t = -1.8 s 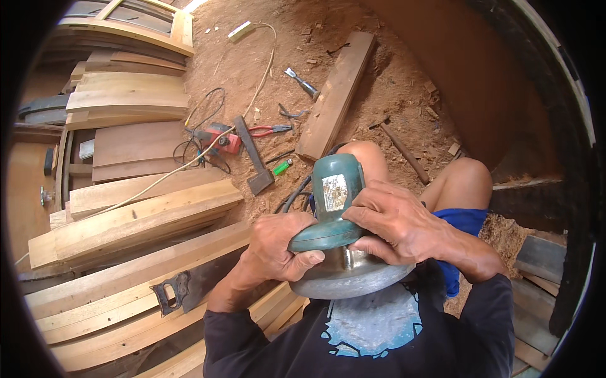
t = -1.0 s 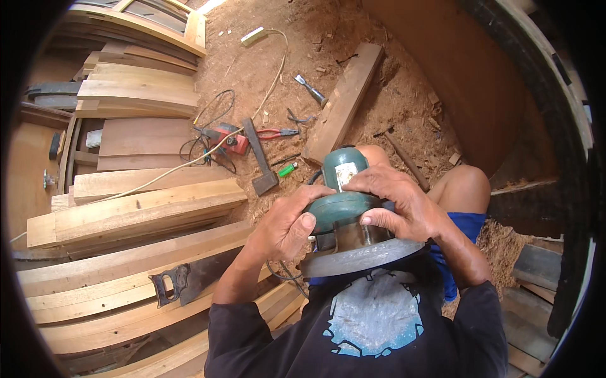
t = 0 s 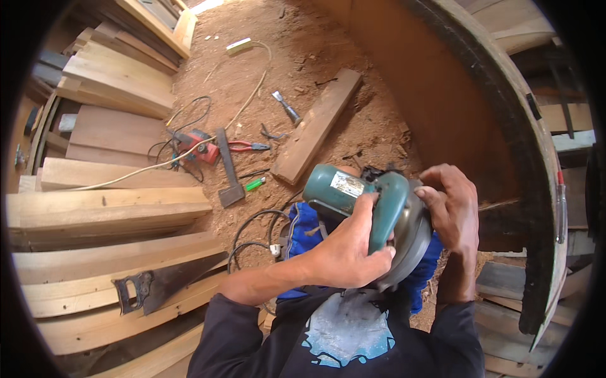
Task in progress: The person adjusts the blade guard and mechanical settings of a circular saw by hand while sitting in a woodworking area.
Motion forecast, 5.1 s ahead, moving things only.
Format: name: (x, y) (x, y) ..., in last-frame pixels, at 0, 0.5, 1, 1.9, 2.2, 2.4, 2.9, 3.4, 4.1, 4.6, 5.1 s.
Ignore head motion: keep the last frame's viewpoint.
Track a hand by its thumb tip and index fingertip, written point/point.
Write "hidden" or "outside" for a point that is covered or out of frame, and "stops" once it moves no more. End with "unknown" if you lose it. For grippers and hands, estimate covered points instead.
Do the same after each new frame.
green circular saw: (379, 213) (393, 199) (397, 206) (394, 181) (366, 159) (350, 167) (354, 168) (357, 168) (360, 168) stops
left hand: (390, 254)/(388, 204) (393, 237)/(406, 186) (404, 202)/(426, 176) (391, 171)/(404, 151) (378, 158)/(363, 130) (362, 170)/(348, 147) (362, 168)/(346, 143) (364, 164)/(362, 143) (362, 156)/(366, 146) (363, 149)/(365, 140) (363, 148)/(364, 140)
right hand: (414, 197)/(422, 181) (398, 224)/(414, 195) (401, 229)/(426, 193) (412, 203)/(417, 162) (389, 166)/(398, 136) (368, 176)/(376, 145) (379, 171)/(384, 141) (370, 176)/(378, 145) (368, 177)/(379, 148) (368, 171)/(379, 142) (370, 169)/(380, 146)

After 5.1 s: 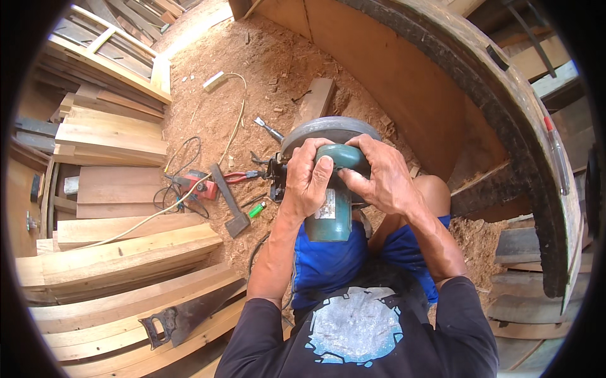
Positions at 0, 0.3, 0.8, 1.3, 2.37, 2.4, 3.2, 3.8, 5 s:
green circular saw: (333, 171) (333, 171) (334, 171) (338, 170) (324, 194) (325, 194) (348, 191) (343, 192) (354, 184)
left hand: (330, 157)/(333, 147) (330, 158)/(333, 147) (327, 158)/(333, 147) (333, 154)/(334, 143) (342, 226)/(326, 199) (342, 226)/(327, 199) (359, 219)/(344, 195) (344, 204)/(340, 202) (364, 184)/(367, 160)
right hand: (344, 175)/(349, 149) (342, 173)/(353, 146) (344, 175)/(348, 141) (361, 173)/(361, 138) (347, 228)/(332, 202) (349, 229)/(335, 203) (373, 234)/(368, 180) (368, 234)/(363, 184) (376, 203)/(389, 162)

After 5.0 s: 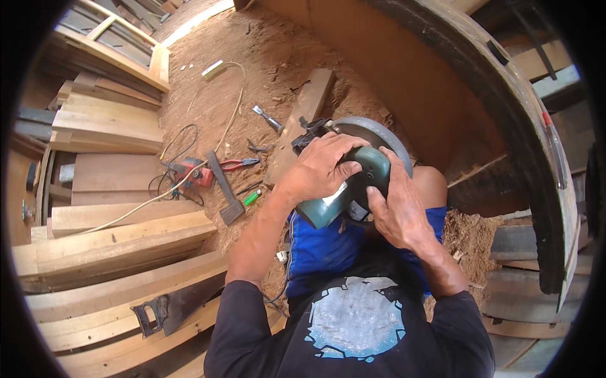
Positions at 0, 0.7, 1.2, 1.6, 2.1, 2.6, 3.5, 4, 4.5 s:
green circular saw: (352, 170) (358, 169) (359, 169) (357, 170) (331, 177) (339, 179) (321, 165) (329, 166) (331, 166)
left hand: (362, 170)/(366, 147) (372, 162)/(367, 141) (371, 162)/(366, 141) (362, 166)/(360, 143) (365, 236)/(320, 183) (374, 224)/(347, 185) (316, 179)/(306, 152) (342, 194)/(323, 155) (349, 202)/(332, 164)
right hand: (374, 189)/(388, 149) (378, 173)/(389, 145) (378, 175)/(388, 144) (395, 178)/(380, 156) (353, 213)/(336, 172) (369, 213)/(356, 187) (348, 216)/(345, 175) (355, 224)/(347, 175) (353, 224)/(355, 177)

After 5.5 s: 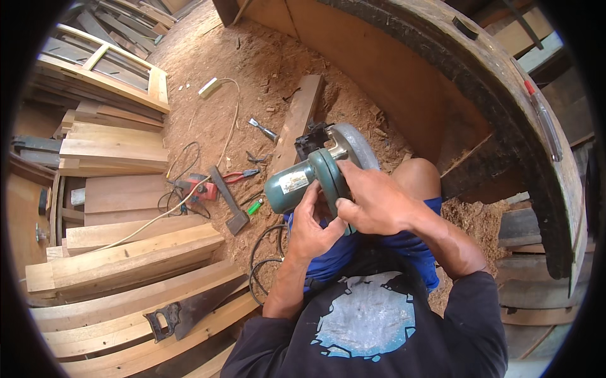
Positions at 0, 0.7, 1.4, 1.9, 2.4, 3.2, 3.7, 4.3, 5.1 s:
green circular saw: (327, 174) (319, 178) (320, 180) (320, 180) (319, 183) (320, 188) (323, 188) (324, 184) (325, 182)
left hand: (347, 217)/(331, 174) (339, 224)/(326, 181) (336, 227)/(303, 173) (339, 232)/(302, 174) (332, 229)/(289, 172) (329, 229)/(290, 173) (336, 231)/(294, 173) (353, 230)/(320, 183) (347, 231)/(315, 179)
right hand: (344, 202)/(348, 179) (336, 198)/(326, 155) (335, 192)/(319, 150) (336, 200)/(316, 160) (324, 234)/(329, 197) (338, 240)/(334, 202) (342, 241)/(345, 205) (346, 190)/(330, 159) (342, 198)/(334, 155)

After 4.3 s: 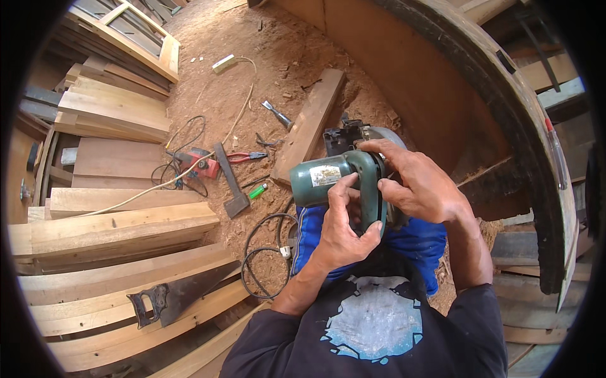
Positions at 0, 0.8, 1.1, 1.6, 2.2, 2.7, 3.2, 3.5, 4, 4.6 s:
green circular saw: (358, 175) (359, 173) (346, 171) (333, 171) (335, 177) (351, 180) (357, 180) (350, 179) stops
left hand: (377, 226)/(352, 173) (371, 225)/(350, 168) (342, 208)/(314, 152) (331, 200)/(298, 147) (332, 215)/(302, 155) (355, 226)/(332, 167) (373, 227)/(346, 174) (367, 215)/(334, 155) (353, 206)/(324, 146) (349, 204)/(322, 150)
right hand: (386, 183)/(370, 150) (377, 191)/(373, 148) (366, 232)/(372, 184) (353, 235)/(351, 190) (356, 239)/(357, 202) (363, 174)/(353, 147) (383, 180)/(364, 151) (362, 175)/(351, 149) (360, 177)/(349, 153) (358, 177)/(344, 156)

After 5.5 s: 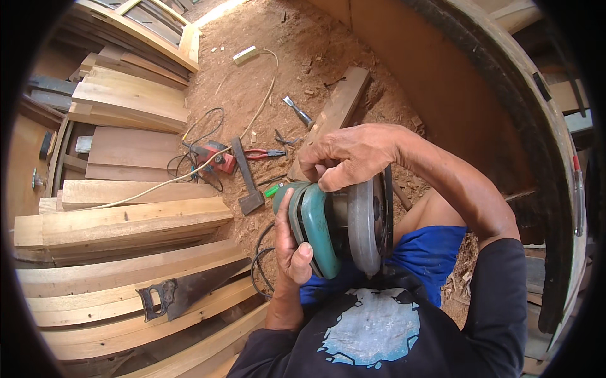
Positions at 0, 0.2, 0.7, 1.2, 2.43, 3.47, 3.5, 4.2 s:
green circular saw: (331, 222) (334, 222) (334, 220) (339, 220) (344, 220) (344, 219) (344, 218) (350, 217)
left hand: (310, 245)/(283, 188) (314, 244)/(289, 188) (307, 238)/(307, 189) (298, 237)/(304, 200) (295, 238)/(305, 204) (318, 237)/(324, 205) (319, 238)/(324, 205) (331, 235)/(334, 203)
right hand: (326, 185)/(322, 180) (330, 189)/(331, 183) (358, 189)/(349, 184) (363, 190)/(350, 191) (369, 196)/(360, 198) (373, 214)/(365, 201) (373, 213)/(365, 200) (386, 225)/(373, 215)

